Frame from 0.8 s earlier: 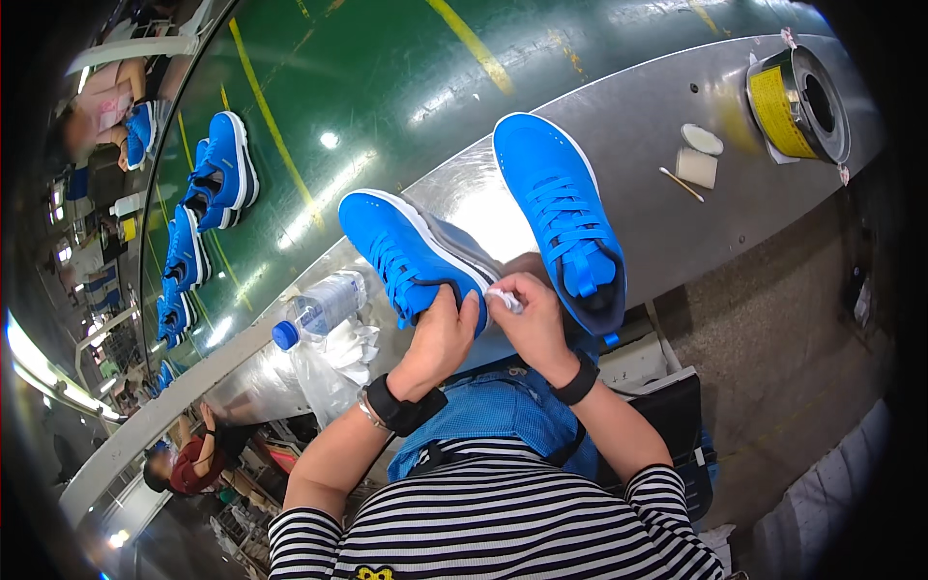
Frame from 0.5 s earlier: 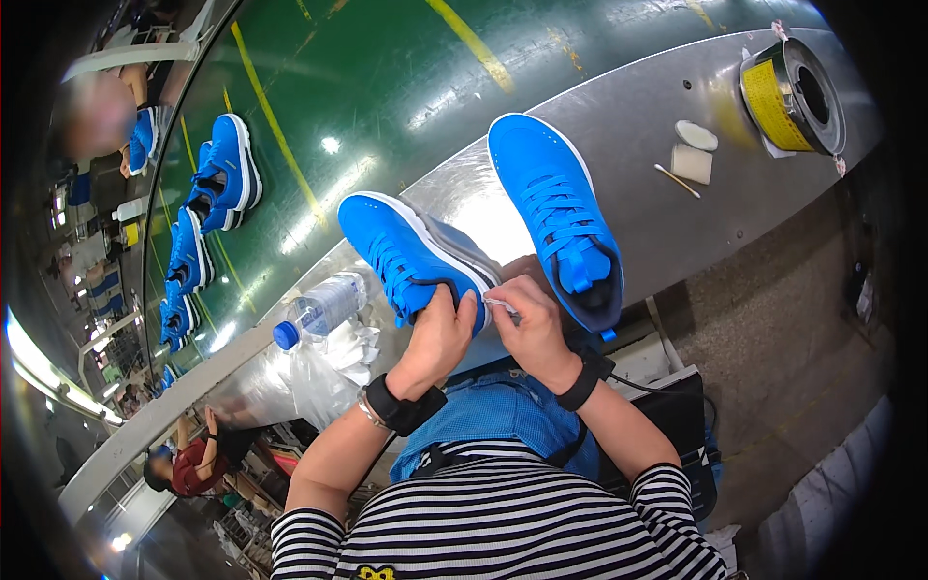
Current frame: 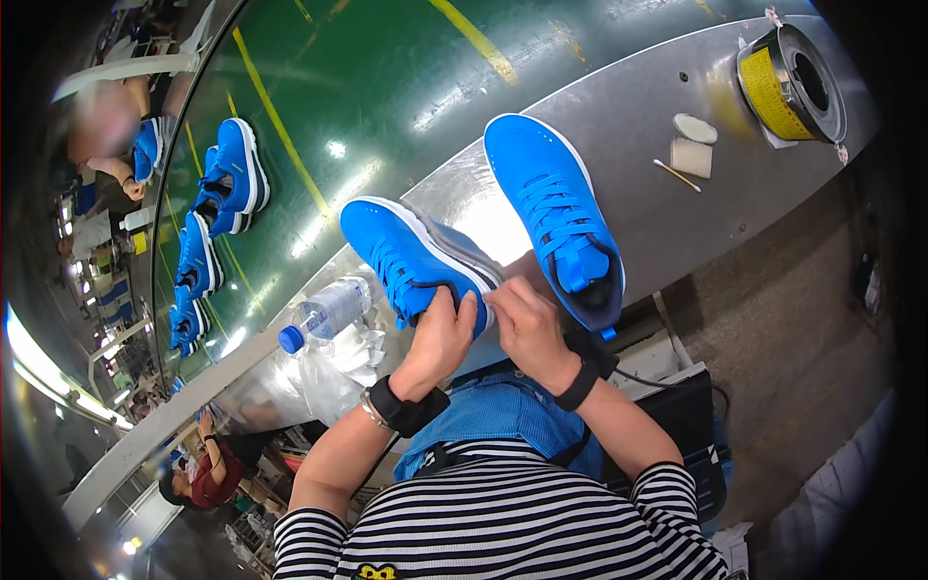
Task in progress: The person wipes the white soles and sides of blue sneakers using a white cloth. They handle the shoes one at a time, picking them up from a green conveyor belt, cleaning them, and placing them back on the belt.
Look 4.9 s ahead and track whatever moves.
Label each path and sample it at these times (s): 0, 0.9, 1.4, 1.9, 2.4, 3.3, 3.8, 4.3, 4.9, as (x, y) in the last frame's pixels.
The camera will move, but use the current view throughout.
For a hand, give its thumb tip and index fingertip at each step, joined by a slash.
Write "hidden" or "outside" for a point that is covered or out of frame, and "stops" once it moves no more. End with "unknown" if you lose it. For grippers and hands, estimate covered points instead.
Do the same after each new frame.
blue sneaker with white sole: (413, 262) (415, 259) (453, 246) (446, 236) (446, 236) (446, 236) (475, 232) (452, 242) (460, 249)
blue sneaker with white sole: (557, 220) (557, 220) (557, 220) (554, 212) (538, 228) (559, 210) (530, 223) (519, 240) (510, 228)
small white cloth: (518, 331) (552, 388) (615, 174) (569, 151) (587, 163) (622, 189) (611, 209) stops
left hand: (473, 297)/(457, 307) (470, 302)/(455, 304) (482, 357)/(465, 332) (570, 237)/(507, 200) (529, 260)/(489, 215) (510, 294)/(459, 244) (476, 294)/(446, 257) (454, 307)/(404, 269) (484, 311)/(410, 283)
right hand: (501, 304)/(492, 299) (551, 380)/(553, 370) (628, 190)/(627, 177) (579, 166)/(568, 156) (587, 159)/(579, 150) (644, 218)/(637, 181) (572, 280)/(583, 215) (570, 311)/(565, 244) (563, 292)/(535, 228)

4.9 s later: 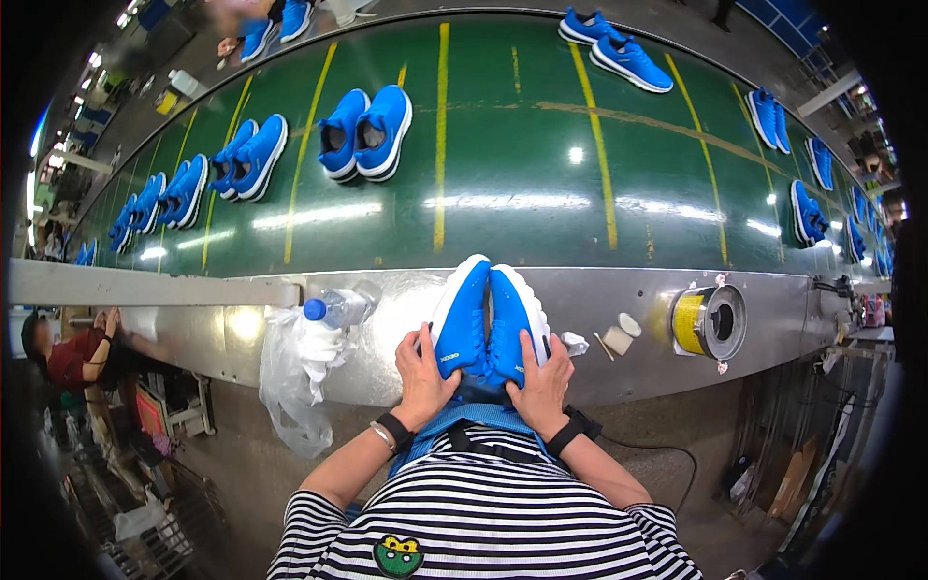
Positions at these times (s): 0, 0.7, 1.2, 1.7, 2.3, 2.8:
blue sneaker with white sole: (461, 322) (448, 325) (451, 266) (453, 295) (454, 297) (504, 226)
blue sneaker with white sole: (515, 326) (528, 333) (522, 274) (509, 296) (529, 296) (579, 225)
left hand: (453, 370)/(424, 324) (417, 312)/(431, 310) (411, 260)/(448, 260) (444, 321)/(444, 305) (442, 321)/(449, 304) (491, 254)/(498, 241)
right hand: (515, 381)/(527, 334) (546, 338)/(553, 317) (559, 268)/(527, 261) (520, 321)/(522, 303) (537, 337)/(535, 313) (586, 266)/(584, 245)

